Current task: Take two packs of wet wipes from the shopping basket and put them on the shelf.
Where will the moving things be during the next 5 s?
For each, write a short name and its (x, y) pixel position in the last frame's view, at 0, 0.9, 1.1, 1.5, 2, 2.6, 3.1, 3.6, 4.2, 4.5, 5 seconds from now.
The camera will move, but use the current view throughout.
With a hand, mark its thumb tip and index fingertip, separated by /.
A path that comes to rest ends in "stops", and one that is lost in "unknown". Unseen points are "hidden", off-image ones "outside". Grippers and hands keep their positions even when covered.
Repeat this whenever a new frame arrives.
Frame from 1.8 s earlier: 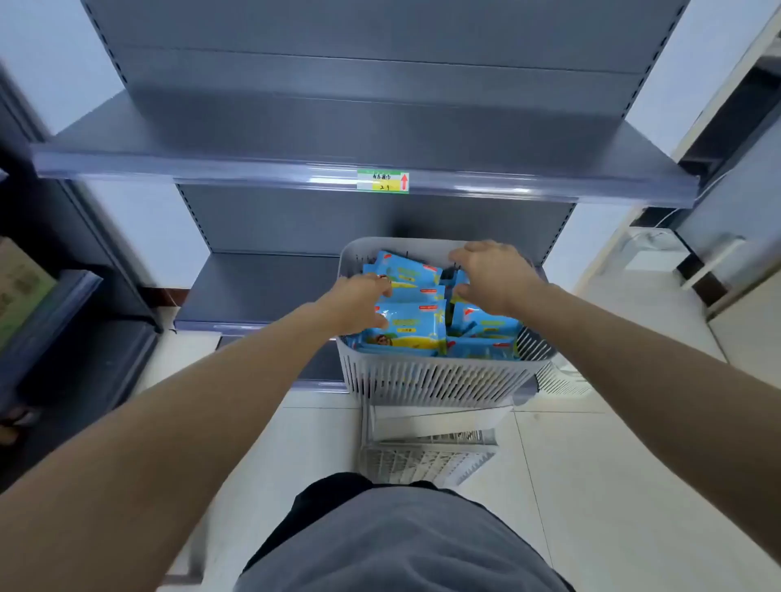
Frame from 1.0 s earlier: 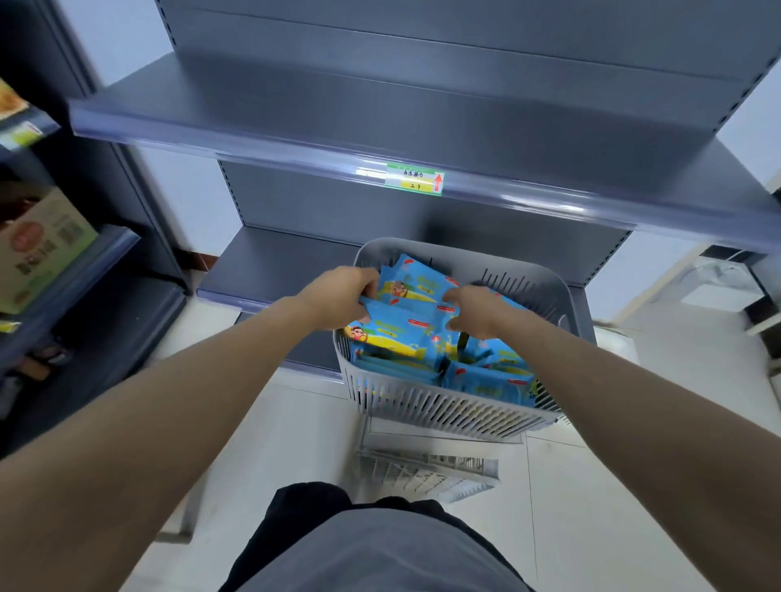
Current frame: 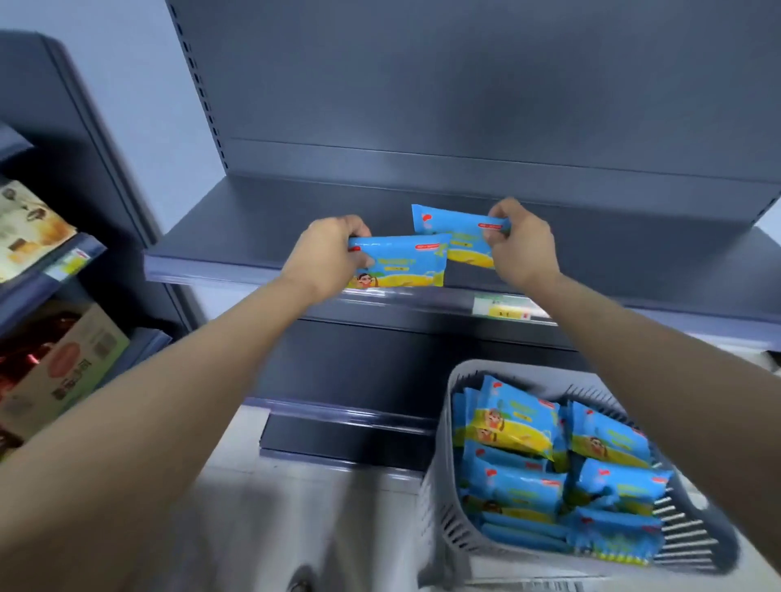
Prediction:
blue and yellow wet wipes pack: (398, 261) (259, 173) (266, 175) (275, 180) stops
blue and yellow wet wipes pack: (458, 236) (344, 174) (343, 179) (346, 190) stops
blue and yellow wet wipes pack: (516, 419) (516, 419) (516, 419) (516, 419) (516, 419) (516, 419) (516, 419) (515, 424) (507, 307) (400, 212) (263, 190)
blue and yellow wet wipes pack: (622, 485) (622, 485) (622, 485) (622, 485) (622, 485) (622, 485) (622, 485) (607, 480) (580, 312) (469, 212) (355, 194)
left hand: (367, 260)/(367, 249) (241, 168)/(242, 162) (248, 165)/(252, 162) (258, 166)/(257, 159) (282, 151)/(285, 147) (471, 206)/(478, 187) (530, 410)/(536, 380) (507, 430)/(505, 394) (493, 310)/(490, 290) (385, 217)/(382, 202) (253, 189)/(254, 179)
right hand: (492, 228)/(491, 222) (360, 157)/(358, 155) (359, 161)/(356, 161) (364, 179)/(364, 171) (372, 168)/(377, 159) (512, 239)/(526, 211) (607, 415)/(604, 385) (666, 489)/(630, 450) (605, 303)/(600, 297) (488, 207)/(484, 197) (354, 179)/(354, 173)

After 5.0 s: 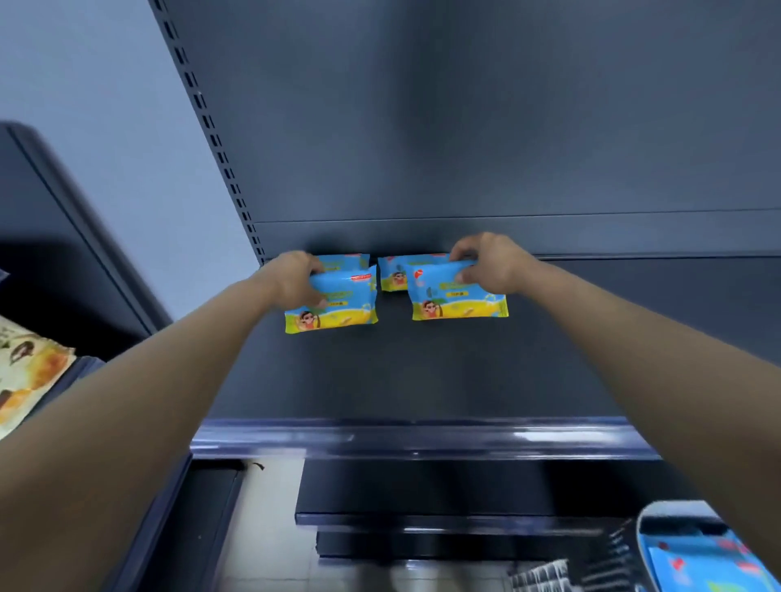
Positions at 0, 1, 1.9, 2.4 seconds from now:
blue and yellow wet wipes pack: (333, 300) (363, 295) stops
blue and yellow wet wipes pack: (456, 290) (431, 292) stops
left hand: (324, 304)/(319, 288) (395, 256)/(398, 233) outside outside
right hand: (458, 275)/(451, 262) (484, 249)/(480, 226) outside outside

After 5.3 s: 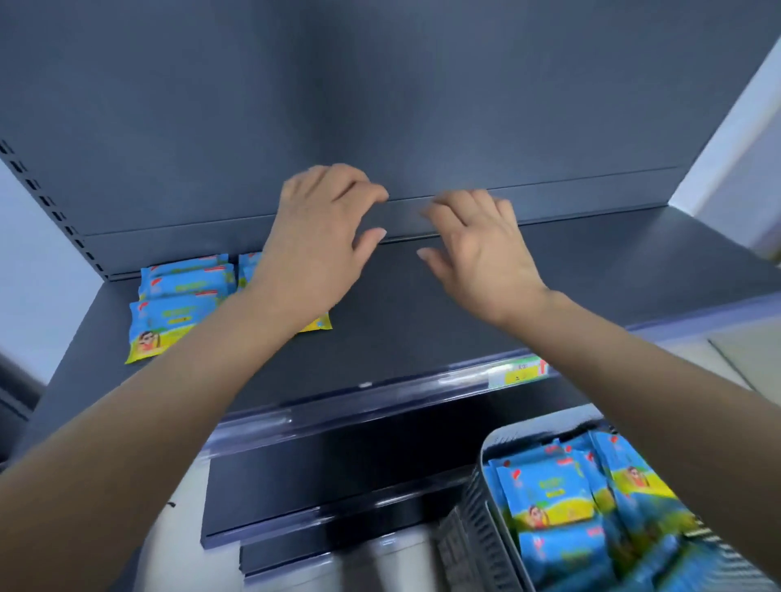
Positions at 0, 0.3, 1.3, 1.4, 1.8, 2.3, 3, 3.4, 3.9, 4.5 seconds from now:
blue and yellow wet wipes pack: (564, 547) (564, 547) (589, 551) (591, 550) (620, 512) (462, 390) (167, 342) (183, 333) (199, 326) (199, 326)
blue and yellow wet wipes pack: (632, 466) (632, 466) (629, 464) (629, 463) (639, 470) (509, 320) (295, 317) (284, 310) (273, 314) (273, 314)
left hand: (376, 228)/(377, 197) (658, 290)/(655, 245) (558, 563)/(547, 533) (565, 564)/(546, 533) (591, 502)/(583, 487) (421, 391)/(419, 378) (143, 339)/(133, 319) (162, 334)/(147, 306) (186, 330)/(171, 297) (573, 393)/(560, 349)
right hand: (429, 251)/(434, 218) (629, 303)/(634, 258) (655, 463)/(627, 430) (653, 468)/(624, 429) (659, 475)/(638, 445) (529, 325)/(529, 298) (297, 314)/(294, 292) (286, 307)/(283, 274) (326, 288)/(319, 259) (607, 372)/(596, 336)

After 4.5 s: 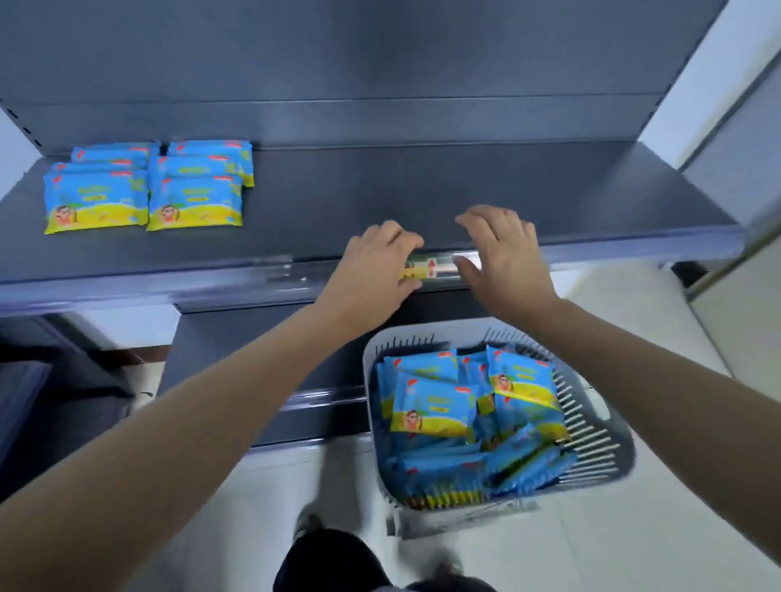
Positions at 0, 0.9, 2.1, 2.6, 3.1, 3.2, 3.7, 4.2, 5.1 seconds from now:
blue and yellow wet wipes pack: (433, 408) (445, 421) (73, 213) (94, 211) (106, 203) stops
blue and yellow wet wipes pack: (522, 378) (522, 382) (203, 202) (191, 212) (203, 210) stops
blue and yellow wet wipes pack: (421, 367) (421, 367) (421, 367) (421, 367) (421, 367) (421, 367) (421, 367) (421, 367) (431, 386)
left hand: (420, 275)/(420, 236) (435, 414)/(431, 377) (48, 225)/(38, 201) (62, 203)/(70, 176) (85, 196)/(69, 155) (87, 202)/(69, 159) (277, 182)/(280, 137) (480, 397)/(485, 371) (430, 393)/(416, 358)
right hand: (460, 261)/(461, 229) (526, 403)/(513, 346) (219, 190)/(204, 169) (189, 206)/(182, 178) (202, 181)/(199, 156) (202, 179)/(204, 153) (359, 193)/(365, 153) (530, 359)/(519, 326) (526, 442)/(519, 428)

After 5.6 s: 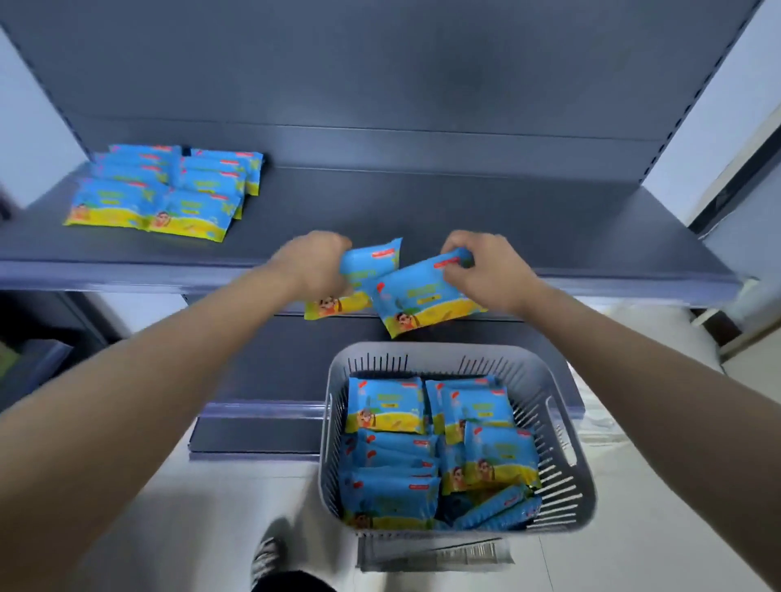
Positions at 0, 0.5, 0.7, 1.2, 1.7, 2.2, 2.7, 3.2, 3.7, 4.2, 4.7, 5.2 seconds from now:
blue and yellow wet wipes pack: (354, 278) (111, 205) (96, 208) (103, 198) (102, 206) (102, 206) (102, 206) (102, 206) (102, 206) (102, 206) hidden hidden
blue and yellow wet wipes pack: (423, 293) (210, 193) (184, 205) (178, 210) (178, 214) (178, 214) (178, 214) (178, 214) (178, 214) (178, 214) hidden hidden
blue and yellow wet wipes pack: (389, 499) (389, 499) (389, 499) (389, 499) (389, 499) (389, 499) (389, 499) (400, 489) (396, 434) (249, 280) (60, 208) (102, 213)
blue and yellow wet wipes pack: (500, 455) (500, 455) (500, 455) (500, 455) (500, 455) (500, 455) (500, 455) (496, 451) (493, 437) (321, 222) (158, 214) (172, 207)
left hand: (346, 284)/(339, 267) (95, 204)/(98, 177) (79, 205)/(83, 184) (91, 196)/(93, 168) (104, 199)/(100, 160) (247, 197)/(251, 156) (408, 436)/(413, 403) (377, 494)/(382, 475) (398, 428)/(390, 416) (219, 269)/(239, 260) (15, 189)/(43, 178) (70, 199)/(81, 178)
right hand: (445, 264)/(444, 263) (225, 172)/(226, 173) (195, 183)/(202, 180) (193, 195)/(198, 182) (197, 179)/(204, 161) (306, 207)/(318, 186) (463, 373)/(457, 347) (496, 436)/(480, 400) (490, 440)/(490, 415) (332, 219)/(332, 199) (156, 206)/(157, 189) (173, 199)/(179, 177)

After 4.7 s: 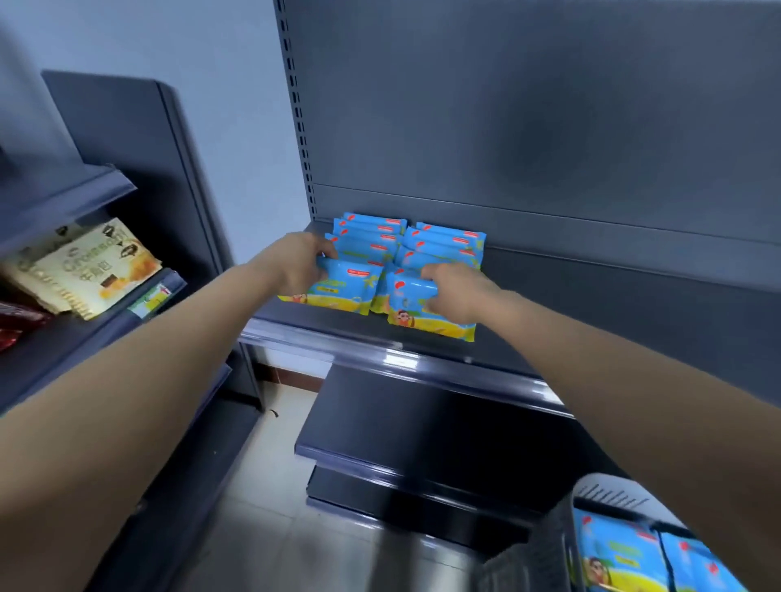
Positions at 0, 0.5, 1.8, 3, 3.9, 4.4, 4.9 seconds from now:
blue and yellow wet wipes pack: (427, 306) (418, 291) (448, 307) stops
blue and yellow wet wipes pack: (622, 553) (622, 553) (622, 553) (649, 544) (515, 264) (511, 273) (515, 274)
blue and yellow wet wipes pack: (705, 566) (705, 566) (705, 566) outside (628, 235) (612, 265) (598, 262)
left hand: (318, 271)/(333, 260) (332, 273)/(340, 252) outside/(690, 568) (705, 581)/(706, 559) (535, 251)/(535, 239) (521, 248)/(522, 239) (523, 248)/(526, 240)
right hand: (429, 299)/(423, 278) (423, 284)/(427, 261) outside/(780, 520) outside/(752, 560) (659, 239)/(656, 223) (621, 255)/(615, 238) (617, 260)/(614, 238)

